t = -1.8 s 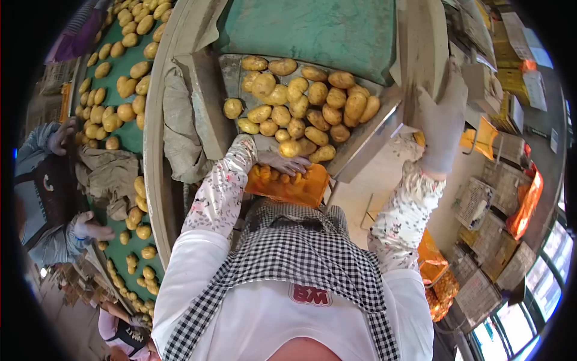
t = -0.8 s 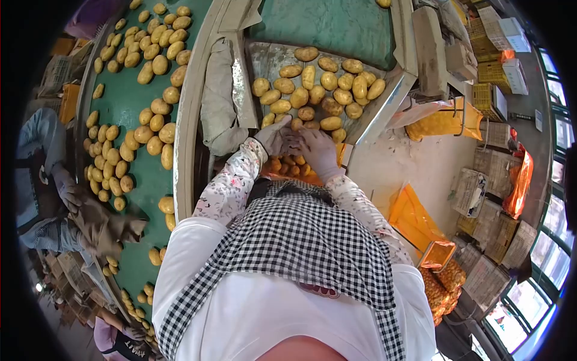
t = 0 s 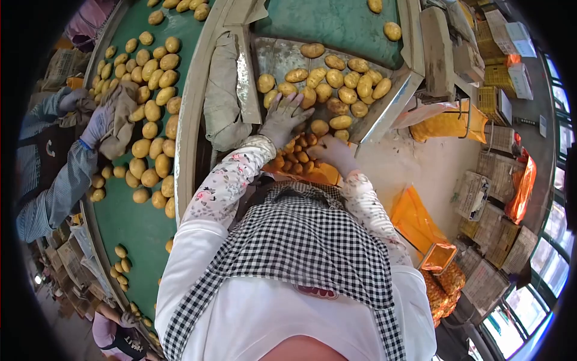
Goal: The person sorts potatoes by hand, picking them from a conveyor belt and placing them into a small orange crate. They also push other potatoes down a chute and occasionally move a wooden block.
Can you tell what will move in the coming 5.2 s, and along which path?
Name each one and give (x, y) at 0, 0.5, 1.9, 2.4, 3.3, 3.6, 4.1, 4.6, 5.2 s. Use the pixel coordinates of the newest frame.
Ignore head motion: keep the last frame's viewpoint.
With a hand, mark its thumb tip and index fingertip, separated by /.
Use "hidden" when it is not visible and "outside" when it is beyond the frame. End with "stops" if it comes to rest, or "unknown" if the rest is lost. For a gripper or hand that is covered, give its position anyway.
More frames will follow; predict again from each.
yellow potato: hidden hidden (347, 86) (371, 86) hidden hidden hidden hidden hidden
yellow potato: hidden hidden hidden (454, 2) (454, 2) (395, 8) hidden hidden hidden
yellow potato: hidden hidden hidden hidden outside outside outside (350, 10) outside
left hand: (297, 132)/(313, 110) (304, 124)/(311, 117) (318, 131)/(328, 121) (317, 133)/(330, 123) (317, 130)/(329, 120) (317, 130)/(326, 121) (317, 126)/(324, 120) (315, 127)/(322, 121) (312, 136)/(327, 125)
right hand: (309, 152)/(318, 150) (281, 157)/(280, 153) (351, 86)/(357, 73) (386, 86)/(377, 76) (374, 59)/(382, 47) (357, 24)/(376, 15) outside (345, 40)/(349, 24) (341, 27)/(329, 26)

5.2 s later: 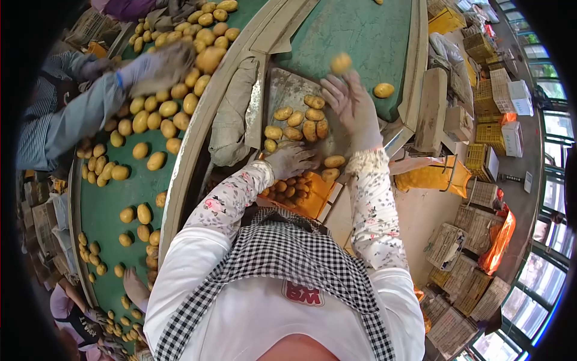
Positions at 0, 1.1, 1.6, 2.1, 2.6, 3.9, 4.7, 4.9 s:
brownish potato: hidden hidden (435, 8) (435, 8) (435, 8) (408, 16) (412, 62) (412, 85)
left hand: (303, 170)/(318, 163) (296, 150)/(302, 127) (295, 183)/(308, 170) (299, 187)/(311, 171) (303, 191)/(318, 185) (314, 163)/(329, 156) (312, 171)/(323, 164) (314, 171)/(325, 163)
right hand: (352, 79)/(342, 75) (304, 144)/(308, 131) (425, 102)/(442, 95) (426, 108)/(445, 99) (416, 102)/(429, 92) (390, 42)/(400, 41) (342, 111)/(344, 107) (338, 130)/(343, 123)

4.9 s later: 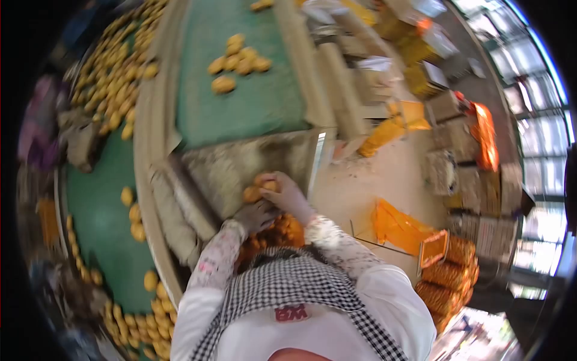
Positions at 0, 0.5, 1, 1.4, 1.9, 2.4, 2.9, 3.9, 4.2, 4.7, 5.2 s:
bunch of potatoes: (239, 60) (239, 60) (244, 104) (253, 178) hidden hidden hidden hidden hidden hidden hidden
pair of potatoes: hidden (204, 50) (204, 50) (204, 50) (265, 70) (310, 90) (291, 136) hidden hidden hidden hidden
left hand: (272, 225)/(277, 211) (269, 228)/(279, 209) (271, 223)/(282, 209) (273, 222)/(282, 210) (274, 228)/(284, 216) (278, 232)/(287, 220) (278, 231)/(288, 218) (255, 224)/(250, 199) (254, 225)/(256, 203) (259, 236)/(260, 214) (272, 230)/(277, 215)
right hand: (265, 193)/(266, 182) (263, 219)/(261, 212) (238, 116)/(247, 96) (226, 122)/(229, 102) (259, 68)/(271, 55) (252, 85)/(258, 74) (241, 100)/(237, 99) (266, 218)/(261, 198) (268, 219)/(270, 190) (267, 228)/(274, 197) (279, 208)/(280, 186)

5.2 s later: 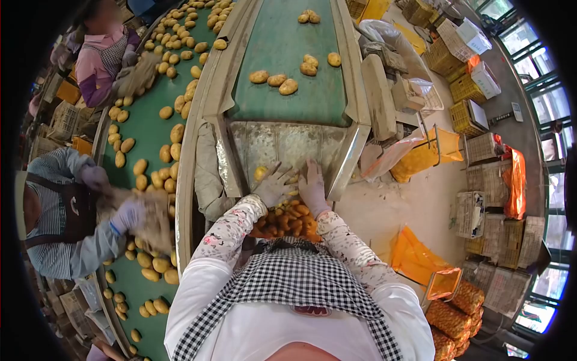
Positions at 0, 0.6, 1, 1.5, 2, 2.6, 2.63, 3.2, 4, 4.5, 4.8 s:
handful of potatoes: (309, 65) (307, 87) (310, 106) (299, 153) hidden hidden hidden hidden hidden hidden hidden
cluster of potatoes: (308, 16) (308, 16) (308, 16) (308, 16) (308, 16) (306, 104) (306, 107) (291, 143) hidden hidden hidden
yellow potato: hidden outside outside outside outside outside outside outside (248, 83) (261, 105) hidden
left hand: (290, 198)/(299, 184) (286, 190)/(299, 183) (285, 188)/(298, 178) (286, 186)/(298, 175) (286, 189)/(295, 180) (285, 180)/(293, 173) (285, 178)/(294, 171) (284, 169)/(291, 165) (278, 165)/(287, 161) (279, 166)/(288, 162) (279, 172)/(286, 164)
right hand: (301, 177)/(308, 158) (308, 87)/(315, 73) (310, 96)/(314, 90) (305, 159)/(306, 147) (296, 104)/(297, 80) (293, 117)/(293, 100) (293, 120)/(292, 103) (289, 158)/(290, 151) (263, 85)/(263, 75) (289, 97)/(278, 97) (289, 144)/(290, 133)

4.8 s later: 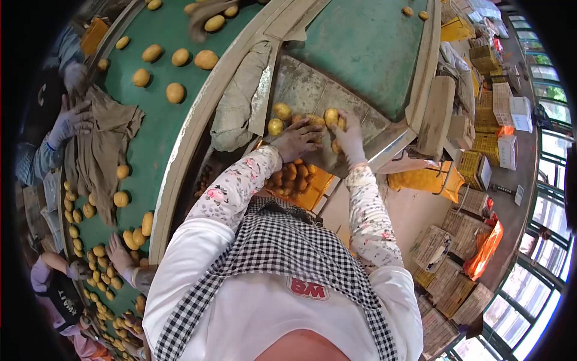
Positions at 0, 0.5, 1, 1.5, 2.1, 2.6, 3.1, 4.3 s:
yellow potato: (331, 118) (318, 133) (324, 131) hidden hidden hidden hidden hidden
brownish potato: hidden hidden hidden hidden (425, 40) (425, 40) (413, 51) (290, 115)
left hand: (308, 149)/(322, 145) (301, 139)/(304, 124) (290, 167)/(299, 153) (258, 182)/(265, 176) (283, 170)/(291, 161) (312, 149)/(324, 131) (309, 128)/(314, 108) (270, 170)/(271, 161)
right hand: (335, 121)/(342, 110) (315, 137)/(319, 123) (334, 126)/(325, 121) (353, 91)/(350, 84) (385, 80)/(399, 77) (381, 69)/(391, 62) (404, 46)/(422, 54) (290, 126)/(292, 113)

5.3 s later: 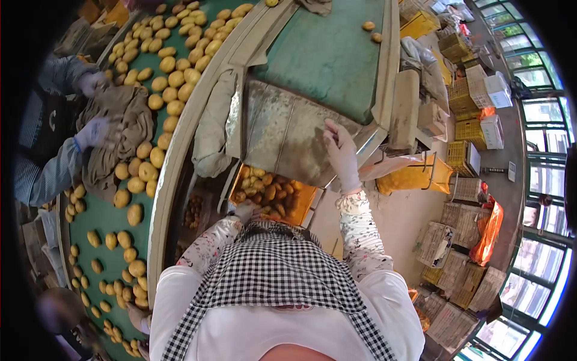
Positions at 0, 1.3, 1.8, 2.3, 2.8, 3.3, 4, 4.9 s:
wooden block: (404, 110) (282, 110) (285, 112) (286, 115) (280, 136) (276, 143) (279, 144) hidden
left hand: (254, 203)/(251, 205) (257, 180)/(251, 177) (261, 170)/(256, 170) (263, 168)/(260, 168) (266, 213)/(264, 207) (253, 249)/(244, 240) (214, 225)/(189, 219) (198, 135)/(170, 133)
right hand: (327, 137)/(327, 123) (304, 131)/(300, 108) (303, 131)/(302, 111) (302, 133)/(304, 114) (299, 147)/(296, 126) (290, 140)/(288, 124) (289, 146)/(288, 130) (184, 133)/(178, 127)

